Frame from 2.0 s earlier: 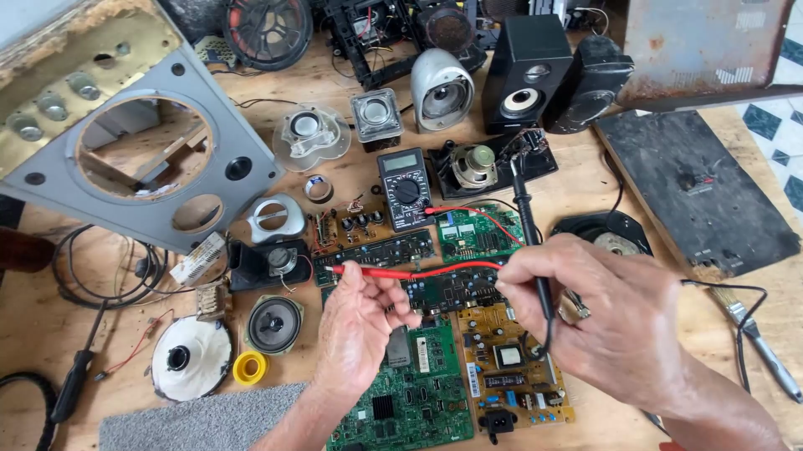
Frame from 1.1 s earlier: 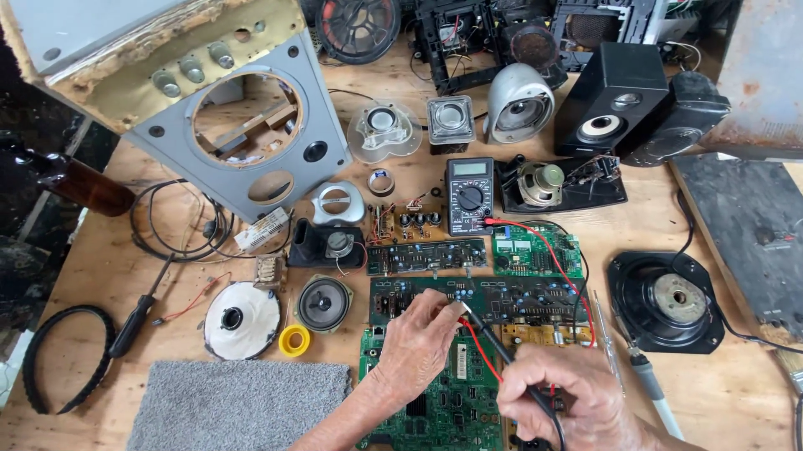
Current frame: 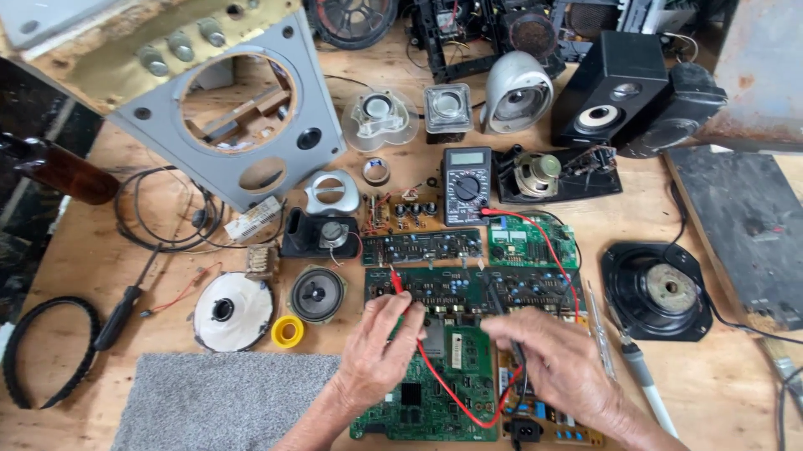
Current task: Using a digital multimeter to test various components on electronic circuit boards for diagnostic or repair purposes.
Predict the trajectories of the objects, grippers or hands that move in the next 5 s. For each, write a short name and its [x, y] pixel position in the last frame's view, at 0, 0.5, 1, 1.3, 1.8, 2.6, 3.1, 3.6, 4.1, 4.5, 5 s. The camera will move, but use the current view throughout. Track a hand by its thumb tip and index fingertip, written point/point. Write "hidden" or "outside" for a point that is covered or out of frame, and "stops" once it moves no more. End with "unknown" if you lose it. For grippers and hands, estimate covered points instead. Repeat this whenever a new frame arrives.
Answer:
red multimeter probe with lead: [399, 287] [447, 309] [457, 288] [456, 308] [466, 276] [436, 306] [378, 301] [411, 291] [448, 300] [481, 345] [503, 322]
black multimeter probe with lead: [498, 307] [510, 342] [460, 336] [465, 355] [481, 339] [489, 312] [721, 266] [621, 360] [520, 338] [460, 325] [405, 267]
left hand: [425, 323]/[417, 304] [457, 315]/[468, 308] [446, 302]/[459, 301] [452, 311]/[462, 316] [466, 297]/[473, 291] [437, 295]/[454, 285] [381, 303]/[397, 288] [417, 306]/[411, 280] [459, 310]/[448, 300] [482, 364]/[474, 345] [430, 291]/[416, 273]
right hand: [534, 334]/[489, 326] [500, 358]/[484, 346] [465, 339]/[469, 298] [462, 319]/[455, 302] [502, 288]/[484, 270] [470, 311]/[471, 295] [713, 262]/[716, 244] [609, 374]/[599, 348] [478, 341]/[483, 316] [482, 339]/[471, 322] [567, 352]/[531, 320]

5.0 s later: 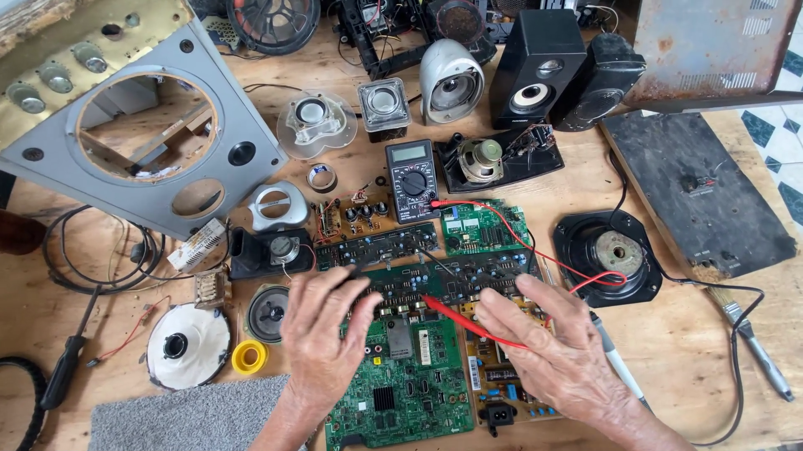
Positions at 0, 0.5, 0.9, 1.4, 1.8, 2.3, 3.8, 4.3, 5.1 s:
red multimeter probe with lead: [454, 316] [584, 249] [556, 270] [424, 330] [403, 281] [416, 266] [292, 300] [285, 284] [373, 321]
black multimeter probe with lead: [351, 276] [254, 317] [281, 328] [415, 264] [428, 235] [445, 252] [535, 217] [527, 233] [409, 316]
left hand: [380, 295]/[364, 280] [253, 320]/[248, 300] [291, 333]/[284, 320] [415, 286]/[409, 257] [432, 265]/[412, 219] [419, 256]/[424, 233] [303, 292]/[311, 266] [283, 293]/[284, 279] [388, 312]/[378, 306]
right hand: [517, 335]/[480, 310] [613, 291]/[612, 270] [620, 276]/[596, 274] [454, 298]/[439, 294] [447, 251]/[427, 246] [490, 259]/[421, 248] [542, 222]/[546, 226] [527, 243]/[525, 251] [396, 296]/[376, 292]

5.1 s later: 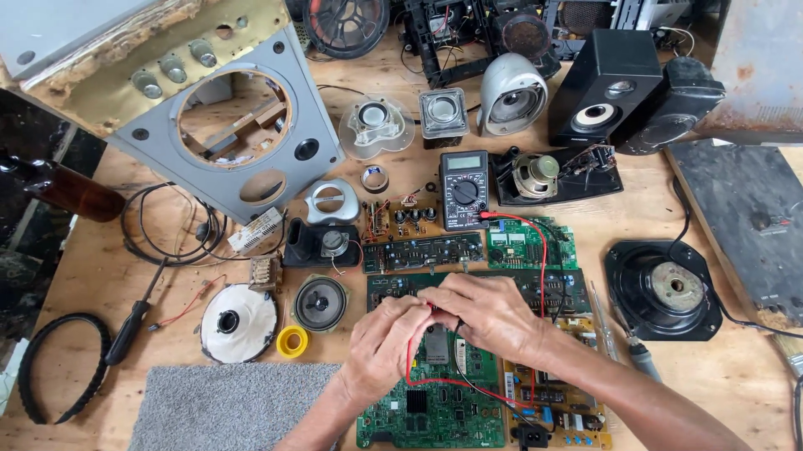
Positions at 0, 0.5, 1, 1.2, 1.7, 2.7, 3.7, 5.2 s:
red multimeter probe with lead: [419, 322] [408, 309] [386, 276] [391, 270] [347, 255] [360, 248] [363, 244] [367, 243]
black multimeter probe with lead: [454, 322] [437, 313] [419, 308] [421, 309] [465, 218] [447, 197] stops
left hand: [435, 316]/[427, 308] [415, 301]/[410, 299] [400, 296]/[399, 294] [407, 293]/[402, 290] [346, 265]/[339, 262] [359, 255]/[359, 246] [363, 251]/[364, 244] [366, 250]/[368, 243]
right hand: [441, 301]/[424, 294] [415, 296]/[409, 289] [420, 303]/[407, 308] [427, 295]/[406, 305] [468, 224]/[452, 218] [433, 197]/[430, 191] stops

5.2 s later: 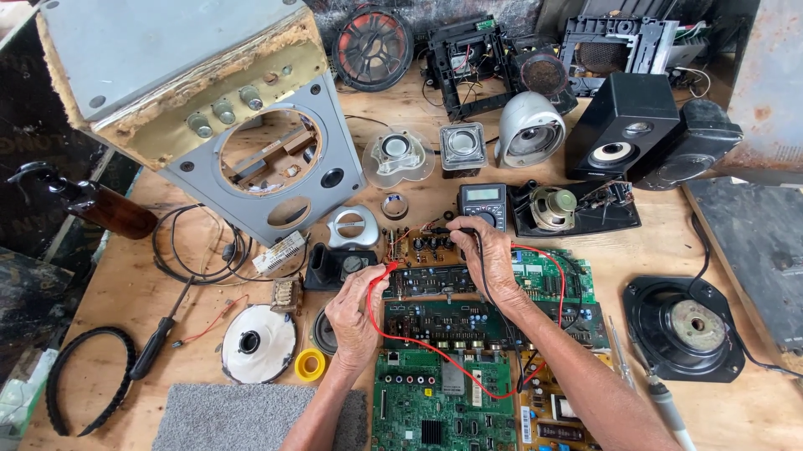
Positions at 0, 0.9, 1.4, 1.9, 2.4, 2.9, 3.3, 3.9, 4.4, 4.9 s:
red multimeter probe with lead: [386, 272] [372, 269] [368, 271] [371, 272] [372, 273] [370, 274] [370, 275] [371, 274] stops
black multimeter probe with lead: [462, 231] [437, 250] [430, 258] [424, 266] [421, 269] [420, 270] [419, 264] [413, 257] stops
left hand: [385, 278]/[388, 272] [367, 277]/[370, 270] [363, 276]/[370, 270] [368, 277]/[373, 271] [368, 278]/[373, 273] [368, 279]/[372, 273] [368, 279]/[373, 274] [367, 280]/[372, 275] [369, 280]/[372, 275] [373, 276]/[376, 269]
right hand: [454, 229]/[450, 226] [427, 252]/[423, 248] [422, 258]/[416, 255] [413, 261]/[413, 265] [410, 272]/[407, 267] [406, 270]/[402, 267] [408, 263]/[403, 262] [403, 258]/[397, 259] [401, 253]/[396, 255] [407, 251]/[407, 253]

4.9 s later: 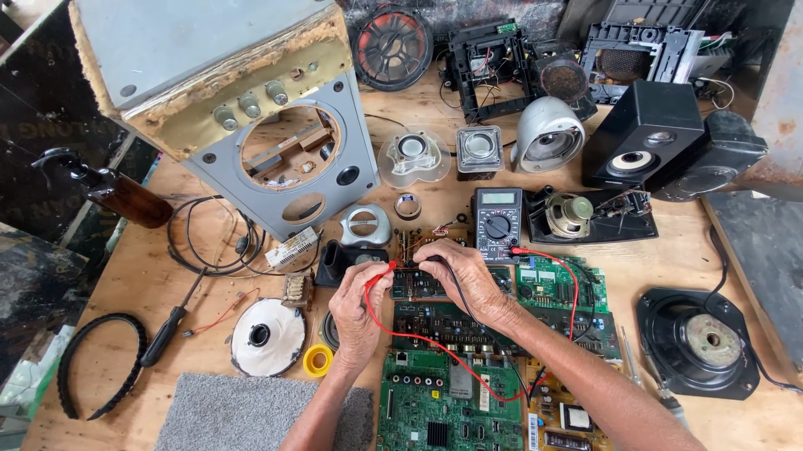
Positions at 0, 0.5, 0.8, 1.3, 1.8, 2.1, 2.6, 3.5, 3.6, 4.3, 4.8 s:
black multimeter probe with lead: [432, 258] [435, 260] [436, 259] [436, 264] [436, 263] [437, 260] [436, 260] [446, 256] [461, 247] [413, 250] [417, 257]
right hand: [421, 252]/[421, 254] [422, 262]/[416, 261] [425, 260]/[418, 259] [425, 260]/[421, 260] [424, 265]/[418, 261] [424, 262]/[420, 259] [424, 258]/[420, 255] [434, 254]/[429, 253] [449, 242]/[441, 249] [413, 247]/[418, 255] [407, 242]/[420, 255]

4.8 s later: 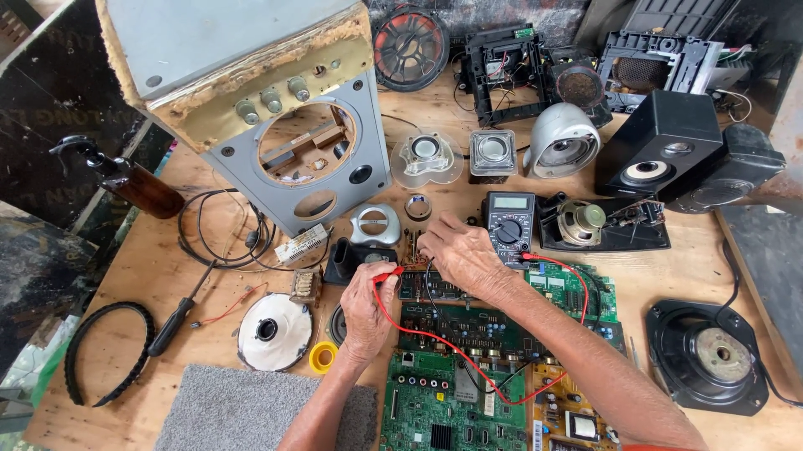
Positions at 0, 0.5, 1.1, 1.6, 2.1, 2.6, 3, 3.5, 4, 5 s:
black multimeter probe with lead: [429, 257] [430, 257] [457, 246] [478, 256] [492, 255] [500, 242] [517, 226] [516, 225] [493, 229] [482, 229]
right hand: [420, 242]/[432, 255] [421, 254]/[432, 254] [451, 238]/[445, 245] [459, 242]/[463, 272] [484, 264]/[481, 265] [490, 248]/[485, 241] [504, 225]/[500, 220] [505, 222]/[502, 218] [477, 226]/[473, 221] [473, 227]/[468, 222]

